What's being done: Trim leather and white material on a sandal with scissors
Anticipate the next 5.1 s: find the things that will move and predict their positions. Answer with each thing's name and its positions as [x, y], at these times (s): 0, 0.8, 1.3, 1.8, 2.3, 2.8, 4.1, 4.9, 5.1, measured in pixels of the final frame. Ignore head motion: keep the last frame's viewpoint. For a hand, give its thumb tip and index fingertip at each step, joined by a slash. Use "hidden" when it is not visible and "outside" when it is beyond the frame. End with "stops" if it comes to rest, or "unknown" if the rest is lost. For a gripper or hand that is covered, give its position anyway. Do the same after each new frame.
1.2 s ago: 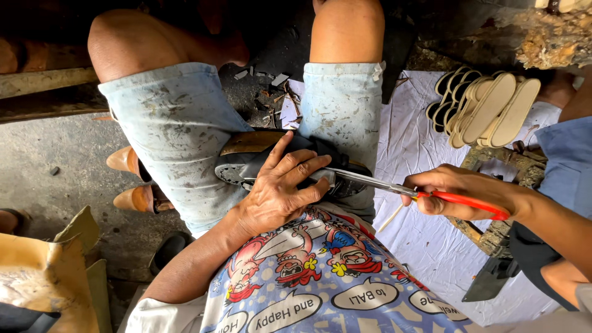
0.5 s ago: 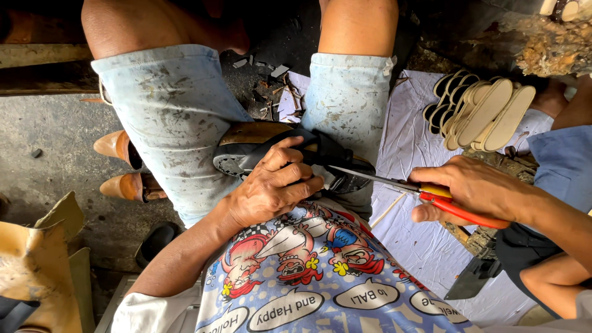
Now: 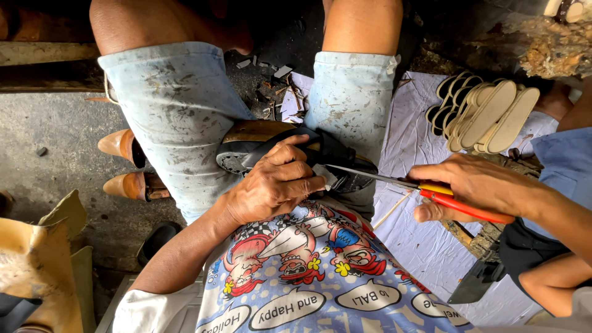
black perforated sandal: [298, 155] [306, 166] [305, 166] [297, 157] [305, 163] [303, 165] [302, 137] [295, 173] [309, 128]
scissors with red and yellow handles: [416, 188] [411, 195] [388, 153] [384, 203] [398, 206] [381, 202] [412, 188] [361, 161] [379, 191]
small gray-white leather scrap: [325, 176] [268, 5] [298, 22] stops
left hand: [312, 191]/[327, 182] [285, 125]/[280, 65] [353, 128]/[332, 131] [281, 88]/[317, 102] [288, 102]/[318, 124] [291, 114]/[314, 129] [276, 97]/[311, 99] [273, 143]/[292, 148] [275, 104]/[302, 110]
right hand: [409, 219]/[429, 197] [407, 231]/[396, 203] [363, 161]/[378, 149] [415, 221]/[371, 216] [432, 231]/[382, 224] [395, 225]/[373, 223] [413, 215]/[385, 209] [369, 181]/[342, 176] [411, 198]/[355, 197]

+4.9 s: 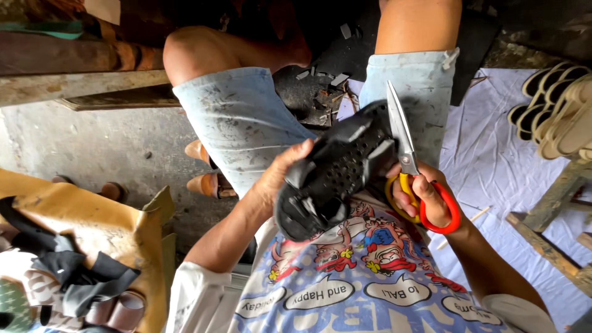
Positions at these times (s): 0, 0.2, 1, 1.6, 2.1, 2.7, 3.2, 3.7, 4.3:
black perforated sandal: [338, 171] [349, 125] [365, 37] [368, 41] [360, 67] [368, 65] [371, 70] [375, 67] [368, 65]
scissors with red and yellow handles: [408, 162] [425, 191] [395, 186] [405, 194] [396, 195] [402, 195] [403, 201] [411, 187] [396, 183]
left hand: [315, 142]/[337, 148] [316, 106]/[345, 111] [301, 26]/[345, 34] [310, 29]/[346, 46] [302, 47]/outside [318, 52]/[361, 59] [322, 54]/[359, 64] [329, 55]/[355, 53] [334, 45]/[363, 33]
right hand: [416, 181]/[389, 177] [461, 199]/[400, 197] [460, 188]/[386, 220] [460, 202]/[399, 226] [435, 197]/[394, 227] [453, 197]/[394, 227] [448, 208]/[394, 233] [464, 174]/[405, 223] [466, 176]/[386, 217]

